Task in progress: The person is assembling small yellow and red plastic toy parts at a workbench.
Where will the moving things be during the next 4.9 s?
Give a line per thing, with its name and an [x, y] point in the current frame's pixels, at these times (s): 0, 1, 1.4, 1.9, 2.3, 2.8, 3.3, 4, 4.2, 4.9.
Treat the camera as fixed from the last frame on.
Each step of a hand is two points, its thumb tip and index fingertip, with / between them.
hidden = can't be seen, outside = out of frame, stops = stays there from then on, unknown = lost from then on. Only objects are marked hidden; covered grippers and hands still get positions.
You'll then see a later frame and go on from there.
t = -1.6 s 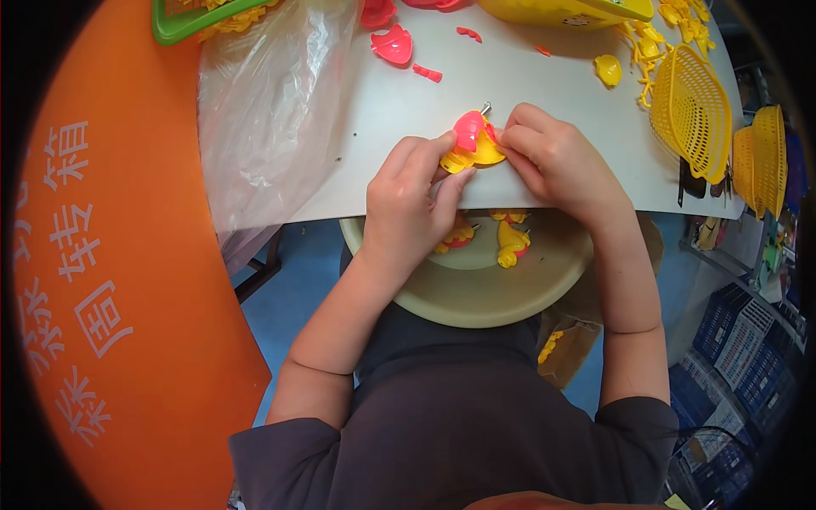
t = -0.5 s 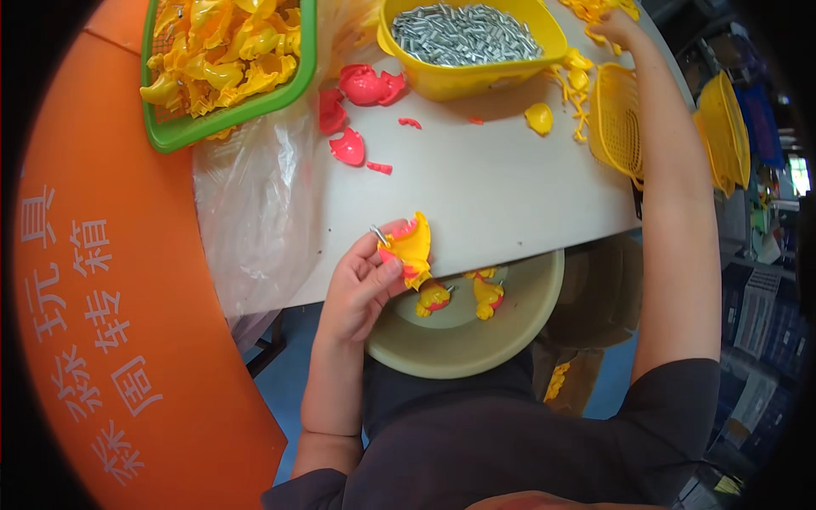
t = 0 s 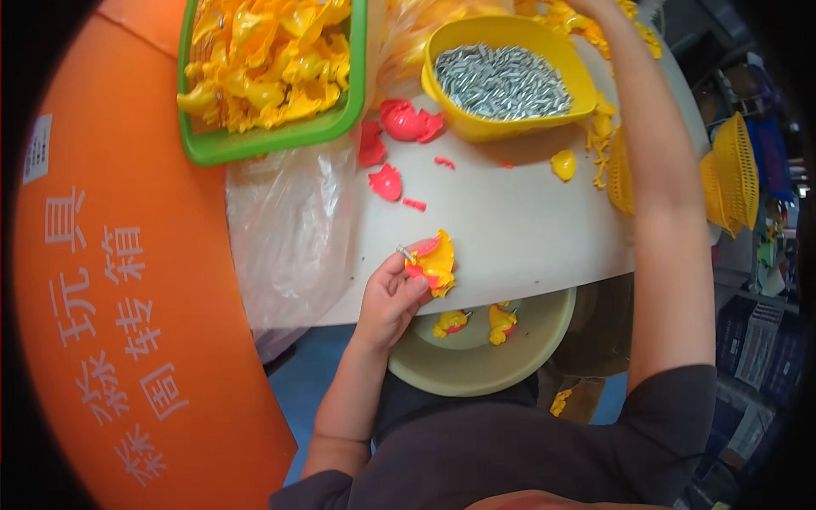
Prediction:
yellow toy shell with red belly and metal pin: [433, 263] [425, 241] [410, 252] [447, 270] [457, 278] [462, 280] [468, 285] [462, 284] [458, 267] [458, 261]
small red ridged strip: [426, 246] [412, 228] [405, 243] [457, 260] [465, 267] [469, 267] [477, 272] [472, 266] [471, 257] [468, 253]
yellow toy half shell: hidden [501, 204] [483, 221] [470, 260] [476, 270] [479, 271] [486, 275] [464, 264] [458, 250] [465, 246]
left hand: [430, 278]/[438, 242] [428, 263]/[417, 221] [425, 276]/[391, 226] [464, 292]/[437, 243] [464, 300]/[451, 254] [467, 303]/[452, 260] [476, 308]/[463, 268] [460, 300]/[463, 249] [462, 287]/[451, 241] [456, 271]/[450, 243]
right hand: outside [529, 200]/[523, 160] [489, 236]/[492, 192] [464, 281]/[456, 239] [470, 298]/[463, 241] [472, 311]/[468, 242] [484, 310]/[469, 244] [481, 280]/[468, 232] [476, 270]/[462, 236] [471, 266]/[459, 236]

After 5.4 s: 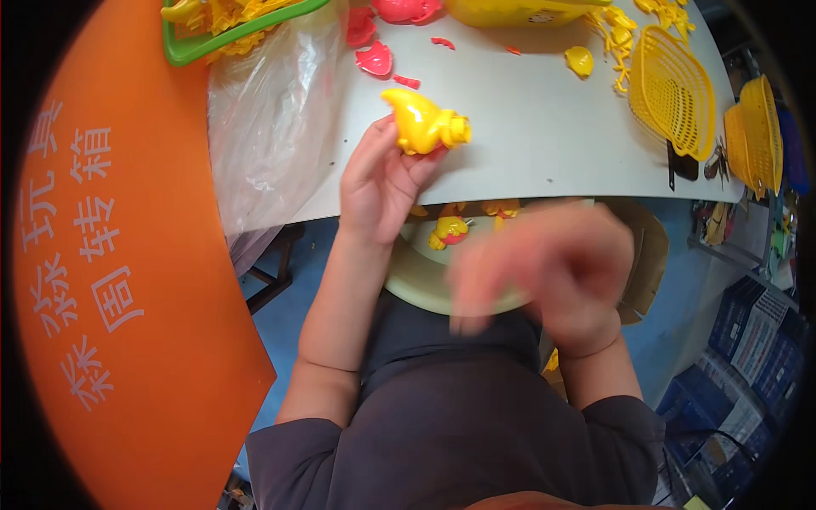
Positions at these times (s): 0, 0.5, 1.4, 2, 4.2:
yellow toy shell with red belly and metal pin: [421, 127] [402, 141] [443, 153] [454, 136] [479, 233]
yellow toy half shell: [425, 112] [410, 124] [446, 142] [453, 128] hidden
left hand: [388, 127]/[409, 107] [391, 146]/[395, 105] [451, 170]/[439, 128] [452, 156]/[446, 126] outside
right hand: [523, 266]/[501, 266] [505, 497]/outside [468, 168]/[451, 126] [472, 166]/[465, 118] [531, 217]/[525, 184]

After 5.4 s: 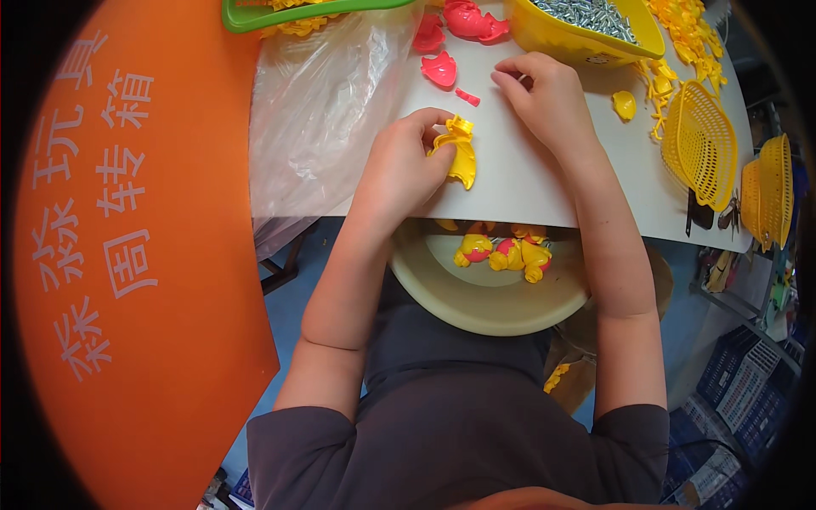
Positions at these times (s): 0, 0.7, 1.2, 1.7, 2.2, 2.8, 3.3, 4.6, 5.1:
yellow toy half shell: [458, 150] [449, 149] [459, 139] [386, 33] hidden hidden hidden hidden hidden
red curved belly piece: [439, 70] [501, 95] [544, 123] [544, 123] [544, 123] [544, 123] [544, 123] [507, 136] [510, 132]
left hand: [448, 147]/[446, 125] [436, 149]/[432, 115] [450, 147]/[443, 116] [371, 40]/[362, 18] outside [459, 152]/[477, 141] [482, 159]/[492, 138] [486, 143]/[483, 136] [487, 143]/[484, 138]
right hand: [498, 74]/[504, 66] [512, 86]/[524, 84] [585, 250]/[579, 242] [671, 238]/[665, 232] [595, 159]/[583, 152] [599, 119]/[594, 110] [527, 142]/[515, 141] [519, 134]/[525, 127] [525, 136]/[533, 130]

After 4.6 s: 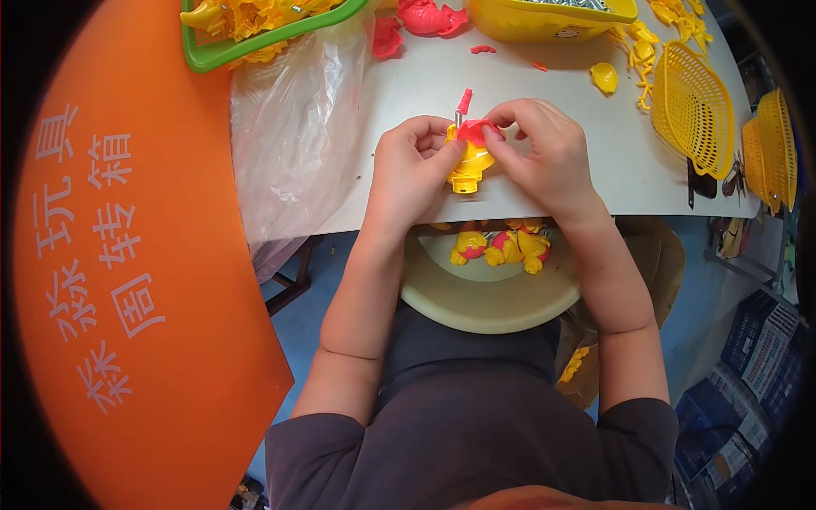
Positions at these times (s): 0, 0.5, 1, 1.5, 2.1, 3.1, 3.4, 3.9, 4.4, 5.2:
yellow toy half shell with metal pin: [468, 161] [471, 158] [471, 154] [485, 168] [478, 155] [475, 161] [472, 160] [476, 162] [472, 163] [482, 164]
red curved belly piece: [478, 131] [481, 126] [479, 122] [489, 117] [474, 129] [473, 133] [471, 133] [470, 135] [470, 135] [479, 137]
left hand: [461, 140]/[458, 133] [462, 140]/[460, 134] [459, 137]/[457, 134] [478, 141]/[472, 123] [459, 146]/[453, 127] [447, 131]/[457, 133] [447, 132]/[457, 135] [445, 131]/[455, 135] [448, 143]/[458, 138] [461, 140]/[448, 130]
right hand: [492, 126]/[497, 118] [499, 127]/[505, 120] [492, 121]/[495, 108] [501, 118]/[502, 106] [489, 125]/[484, 112] [488, 138]/[498, 134] [483, 139]/[494, 132] [484, 136]/[474, 125] [478, 141]/[478, 130] [506, 142]/[488, 132]

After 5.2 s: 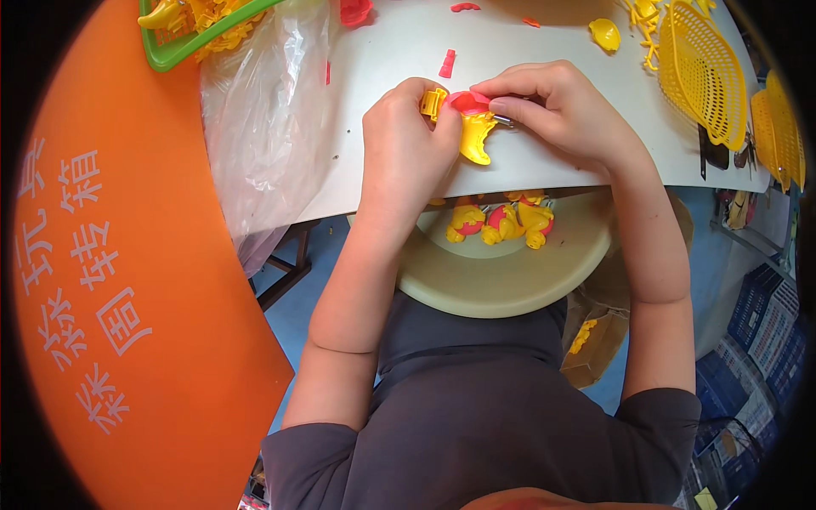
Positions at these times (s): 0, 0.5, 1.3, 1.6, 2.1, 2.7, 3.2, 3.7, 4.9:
yellow toy half shell with metal pin: [473, 133] [474, 138] [444, 128] [447, 144] [443, 137] [438, 111] [444, 119] [447, 120] [444, 137]
red curved belly piece: [468, 102] [470, 108] [468, 140] [471, 135] [419, 123] [410, 108] [425, 109] [426, 110] [419, 129]
small red ridged strip: [447, 64] [447, 64] [447, 64] [447, 64] [447, 64] [503, 82] [446, 91] [449, 97] [451, 116]
left hand: [448, 107]/[433, 97] [452, 115]/[441, 95] [441, 149]/[435, 98] [452, 157]/[448, 114] [413, 157]/[400, 132] [419, 141]/[402, 127] [436, 143]/[422, 135] [429, 143]/[420, 138] [407, 170]/[378, 137]
right hand: [499, 106]/[478, 96] [502, 133]/[486, 102] [498, 141]/[490, 124] [495, 134]/[481, 115] [472, 79]/[461, 55] [504, 85]/[506, 75] [464, 98]/[460, 88] [481, 107]/[459, 98] unknown

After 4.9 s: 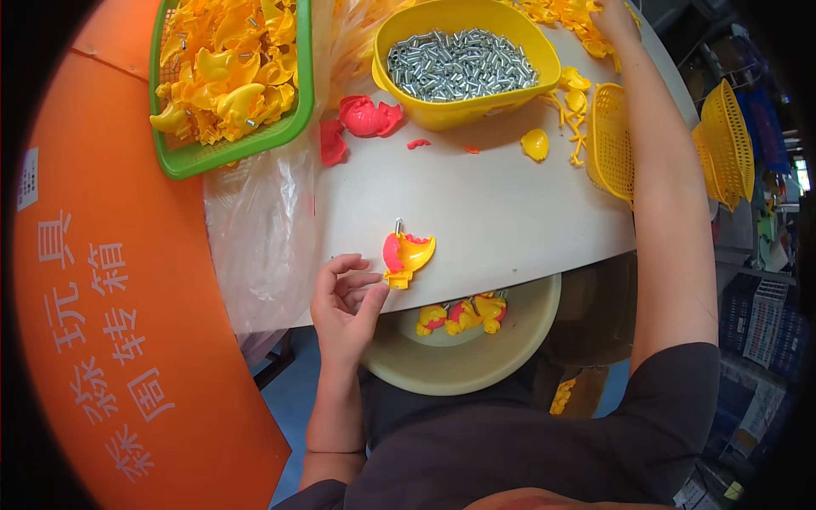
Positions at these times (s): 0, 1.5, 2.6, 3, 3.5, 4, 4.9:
yellow toy half shell with metal pin: [411, 256] [406, 246] [424, 268] [423, 276] [422, 275] [376, 273] [366, 255]
red curved belly piece: [391, 251] [382, 254] [433, 289] [434, 298] [432, 303] [395, 291] [372, 278]
small red ridged strip: [416, 238] [411, 231] [432, 244] [434, 249] [434, 252] [385, 242] [365, 241]
yellow toy half shell: hidden [493, 234] [448, 264] [450, 272] [458, 260] [474, 251] [352, 190]
left hand: [383, 284]/[360, 258] [405, 276]/[384, 229] [434, 296]/[416, 254] [438, 306]/[422, 264] [437, 311]/[415, 265] [398, 306]/[365, 260] [372, 295]/[345, 254]
right hand: [587, 17]/[595, 5] [494, 232]/[514, 191] [449, 255]/[427, 244] [457, 267]/[426, 245] [473, 244]/[435, 225] [502, 213]/[439, 222] [531, 31]/[536, 29]

